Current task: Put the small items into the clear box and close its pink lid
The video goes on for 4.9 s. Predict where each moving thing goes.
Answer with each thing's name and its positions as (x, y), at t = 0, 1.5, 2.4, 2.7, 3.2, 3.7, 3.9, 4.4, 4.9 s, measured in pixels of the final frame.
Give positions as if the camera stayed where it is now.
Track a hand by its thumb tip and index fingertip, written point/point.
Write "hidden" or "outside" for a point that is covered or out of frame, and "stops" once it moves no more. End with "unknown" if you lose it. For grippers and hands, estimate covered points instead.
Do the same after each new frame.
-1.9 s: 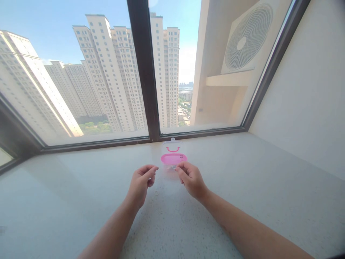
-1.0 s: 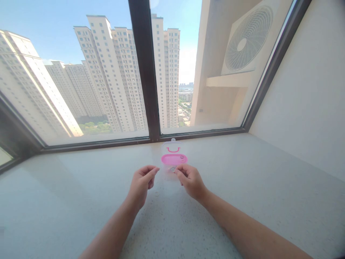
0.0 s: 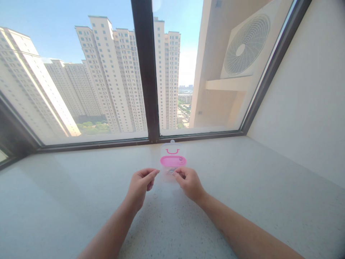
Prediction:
small white bead: (174, 172) (169, 176) (167, 179) (166, 181) (168, 179) (168, 179) (167, 180) (167, 179) (153, 195)
left hand: (159, 171)/(159, 174) (162, 175)/(161, 179) (165, 178)/(165, 182) (166, 179)/(165, 183) (168, 181)/(167, 185) (168, 181)/(167, 185) (168, 180)/(166, 184) (169, 181)/(166, 183) (159, 169)/(157, 171)
right hand: (174, 174)/(174, 178) (172, 178)/(169, 181) (170, 181)/(170, 185) (169, 184)/(168, 188) (171, 179)/(171, 183) (170, 180)/(170, 184) (170, 180)/(169, 184) (170, 179)/(166, 179) (164, 187)/(163, 190)

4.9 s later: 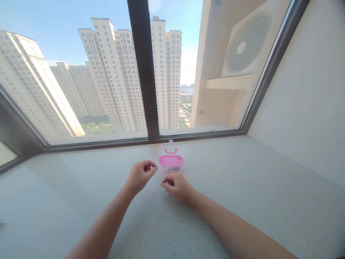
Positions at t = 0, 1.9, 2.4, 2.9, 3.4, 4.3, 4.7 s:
small white bead: (153, 194) (149, 192) (156, 187) (163, 182) hidden hidden (164, 184)
left hand: (158, 168)/(156, 171) (140, 170)/(142, 167) (142, 168)/(144, 169) (157, 177)/(158, 174) (167, 183)/(167, 185) (167, 183)/(165, 186) (166, 181)/(164, 184)
right hand: (164, 186)/(162, 189) (156, 197)/(151, 195) (155, 192)/(154, 193) (167, 184)/(163, 185) (168, 183)/(166, 185) (166, 186)/(165, 191) (166, 188)/(164, 191)

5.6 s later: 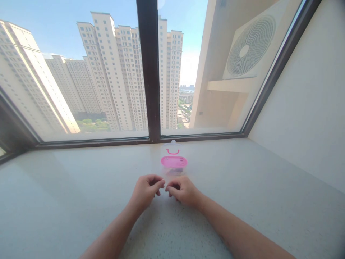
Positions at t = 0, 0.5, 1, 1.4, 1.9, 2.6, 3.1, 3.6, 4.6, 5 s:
small white bead: (162, 182) (161, 180) (166, 185) (165, 185) (146, 198) hidden hidden (152, 178) stops
left hand: (165, 181)/(165, 185) (162, 179)/(161, 185) (167, 186)/(167, 189) (165, 184)/(165, 189) (158, 175)/(156, 179) (154, 171)/(152, 174) (156, 173)/(155, 176) (159, 178)/(158, 182) stops
right hand: (169, 189)/(166, 194) (169, 186)/(168, 190) (168, 186)/(168, 192) (168, 184)/(167, 190) (172, 173)/(170, 179) (180, 166)/(176, 170) (175, 171)/(172, 176) (171, 177)/(170, 183) (171, 184)/(175, 189) (171, 184)/(176, 188)

